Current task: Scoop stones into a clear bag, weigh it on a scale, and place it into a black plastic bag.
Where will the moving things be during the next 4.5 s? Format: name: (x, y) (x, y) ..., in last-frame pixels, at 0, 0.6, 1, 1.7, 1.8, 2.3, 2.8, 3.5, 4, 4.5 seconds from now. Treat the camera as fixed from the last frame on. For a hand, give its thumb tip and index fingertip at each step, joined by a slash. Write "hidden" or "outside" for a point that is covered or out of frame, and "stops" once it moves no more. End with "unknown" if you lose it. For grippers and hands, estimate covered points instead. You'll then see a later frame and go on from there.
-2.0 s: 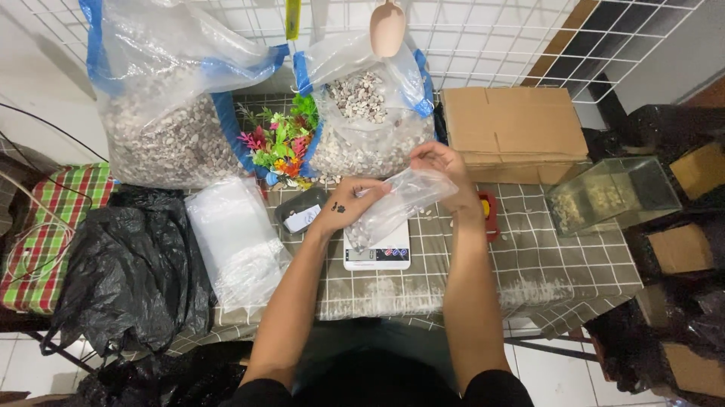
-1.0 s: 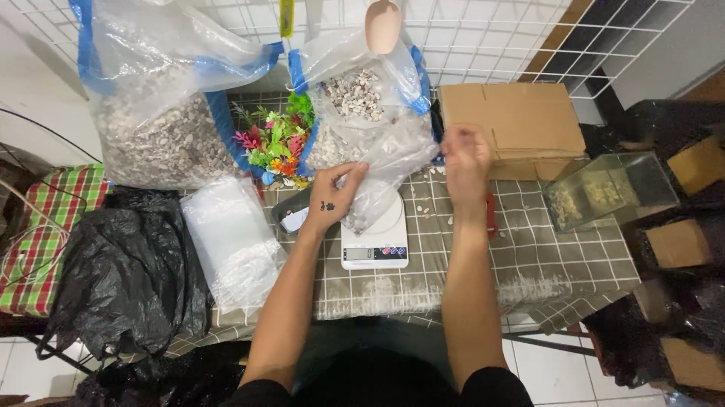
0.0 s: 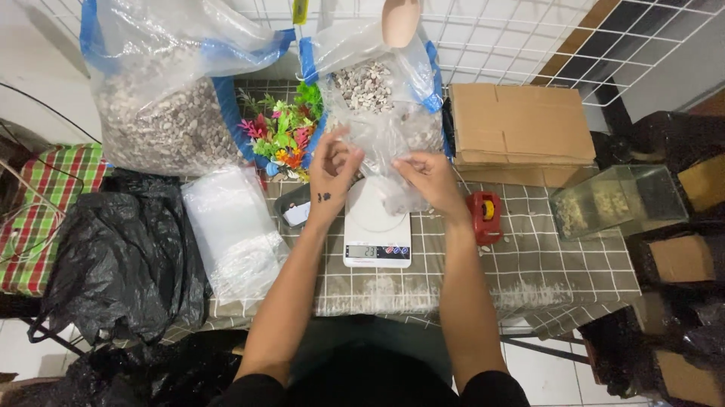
small clear bag of stones: (392, 172) (402, 177) (408, 180) (407, 187) (408, 184) (411, 179) (410, 177) (403, 173) (386, 188) (379, 177)
left hand: (359, 152)/(345, 128) (369, 161)/(370, 152) (373, 171)/(362, 169) (360, 161)/(365, 161) (366, 162)/(371, 159) (369, 160)/(363, 157) (376, 164)/(373, 149) (340, 143)/(345, 140) (359, 155)/(363, 152) (330, 141)/(336, 134)
right hand: (393, 164)/(390, 164) (416, 152)/(409, 149) (423, 155)/(420, 155) (417, 161)/(410, 159) (423, 157)/(416, 153) (429, 154)/(426, 146) (432, 151)/(429, 147) (422, 148)/(419, 145) (388, 177)/(387, 169) (403, 162)/(399, 168)

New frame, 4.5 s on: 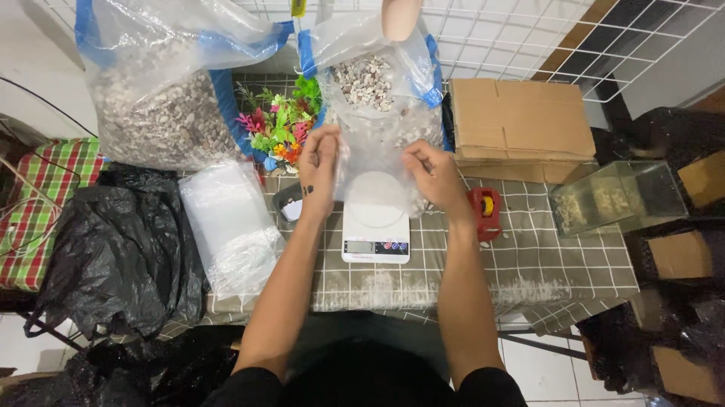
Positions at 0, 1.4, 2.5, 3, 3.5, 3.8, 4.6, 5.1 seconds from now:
small clear bag of stones: (378, 172) (383, 141) (385, 163) (390, 170) (381, 161) (378, 163) (386, 177) (391, 171)
left hand: (329, 135)/(336, 128) (368, 152)/(371, 156) (357, 155)/(348, 137) (381, 186)/(392, 164) (383, 167)/(378, 150) (384, 166)/(384, 148) (376, 170)/(387, 161) (373, 174)/(381, 160)
right hand: (404, 156)/(399, 163) (394, 146)/(405, 133) (396, 149)/(399, 142) (399, 150)/(402, 141) (392, 156)/(395, 143) (401, 146)/(395, 132) (403, 152)/(404, 150) (422, 142)/(409, 130)

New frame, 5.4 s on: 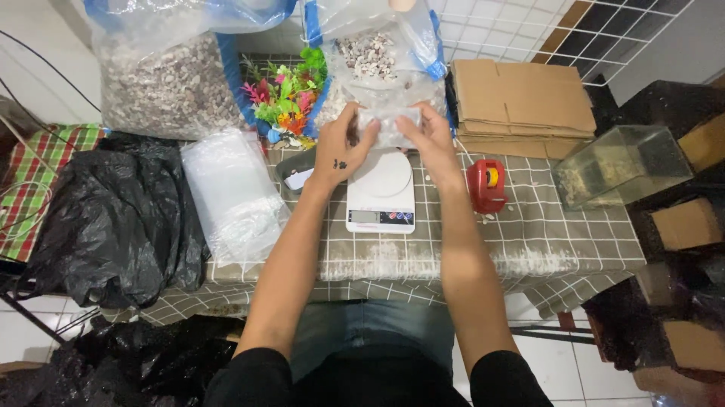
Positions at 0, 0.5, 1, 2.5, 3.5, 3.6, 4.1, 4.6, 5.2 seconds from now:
small clear bag of stones: (387, 127) (384, 160) (380, 162) (384, 168) stops
black plastic bag: (122, 223) (122, 223) (122, 223) (119, 221) (292, 131) (323, 120) (352, 113) (371, 111) (376, 105)
left hand: (377, 123)/(370, 122) (382, 142)/(372, 150) (379, 139)/(374, 139) (154, 220)/(159, 212) (309, 155)/(305, 136) (332, 134)/(331, 113) (310, 101)/(321, 97) (363, 142)/(338, 110) (328, 120)/(336, 123)
right hand: (394, 119)/(398, 113) (387, 138)/(387, 132) (387, 128)/(389, 127) (179, 221)/(146, 202) (338, 161)/(343, 127) (358, 161)/(370, 119) (415, 133)/(404, 115) (431, 136)/(426, 111) (422, 127)/(423, 126)

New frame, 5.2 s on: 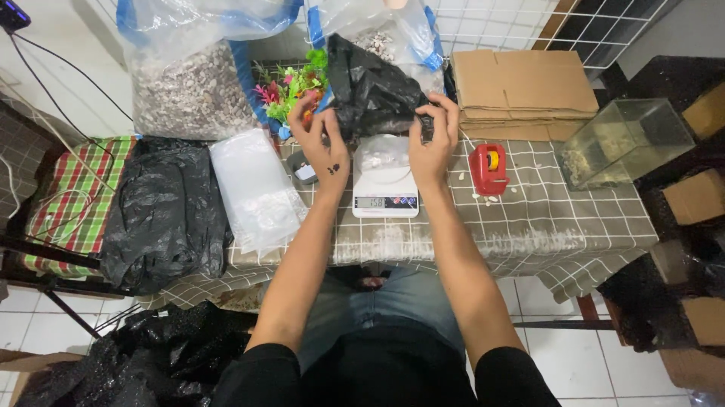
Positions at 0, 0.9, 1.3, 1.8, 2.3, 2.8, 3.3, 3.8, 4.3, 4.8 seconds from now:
black plastic bag: (372, 95) (365, 100) (377, 111) (386, 125) (380, 136) (375, 136) (392, 132) (368, 132) (390, 130) (375, 125)
left hand: (328, 111)/(336, 114) (342, 128)/(359, 140) (351, 122)/(337, 100) (348, 115)/(355, 103) (360, 128)/(359, 109) (333, 115)/(337, 114) (393, 140)/(385, 134) (325, 107)/(326, 100) (375, 126)/(369, 116) (330, 125)/(338, 109)
right hand: (417, 115)/(418, 112) (386, 134)/(390, 104) (403, 136)/(400, 115) (443, 111)/(440, 94) (419, 110)/(418, 109) (409, 113)/(402, 101) (440, 109)/(437, 106) (373, 142)/(392, 114) (422, 113)/(425, 119) (414, 114)/(429, 96)

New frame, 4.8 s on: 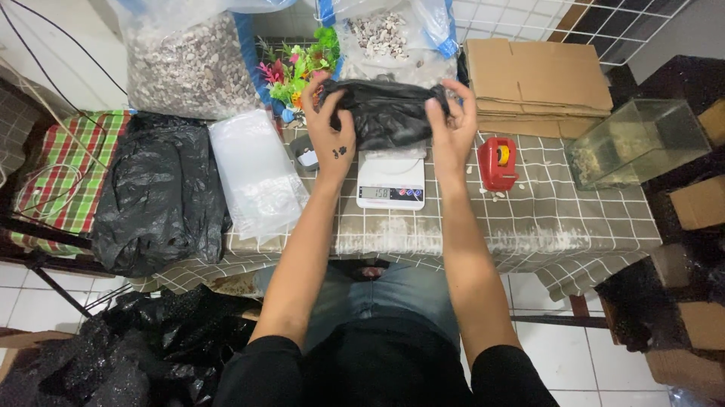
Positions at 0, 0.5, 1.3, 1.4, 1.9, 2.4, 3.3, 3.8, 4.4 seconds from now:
small clear bag of stones: (397, 154) (391, 139) (494, 86) (479, 91) (393, 128) (395, 138) (391, 138) (390, 140) (388, 144)
black plastic bag: (385, 112) (341, 76) (399, 129) (405, 135) (393, 158) (399, 159) (410, 140) (410, 138) (399, 130)
left hand: (338, 110)/(347, 93) (311, 104)/(289, 79) (363, 114)/(371, 96) (378, 124)/(387, 103) (361, 122)/(386, 106) (385, 136)/(393, 116) (383, 139)/(390, 138) (388, 144)/(392, 139) (373, 122)/(386, 95)
right hand: (428, 102)/(444, 85) (390, 140)/(403, 125) (500, 91)/(523, 76) (482, 96)/(494, 72) (407, 131)/(401, 112) (419, 120)/(439, 131) (451, 103)/(466, 94) (429, 108)/(435, 104) (435, 107)/(437, 99)

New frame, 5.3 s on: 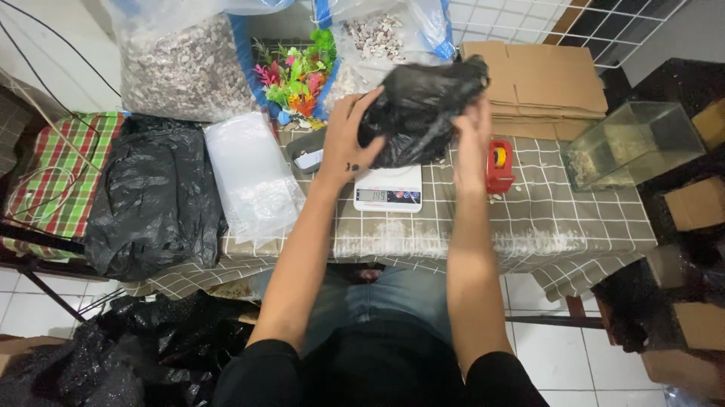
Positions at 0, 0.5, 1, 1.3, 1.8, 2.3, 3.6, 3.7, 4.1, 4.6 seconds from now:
black plastic bag: (419, 111) (401, 113) (410, 112) (390, 107) (382, 122) (427, 74) (406, 78) (408, 86) (402, 81) (380, 82)
left hand: (383, 133)/(380, 89) (320, 98)/(326, 76) (385, 135)/(380, 138) (355, 114)/(357, 112) (331, 73)/(340, 86) (404, 126)/(376, 92) (379, 112)/(370, 119) (386, 111)/(385, 113) (374, 110)/(376, 103) (381, 112)/(370, 89)
right hand: (445, 118)/(472, 86) (445, 102)/(450, 93) (437, 106)/(438, 96) (408, 137)/(419, 115) (407, 140)/(414, 118) (440, 108)/(449, 114) (447, 109)/(444, 93) (441, 111)/(444, 91) (450, 110)/(477, 92) (394, 125)/(395, 105)

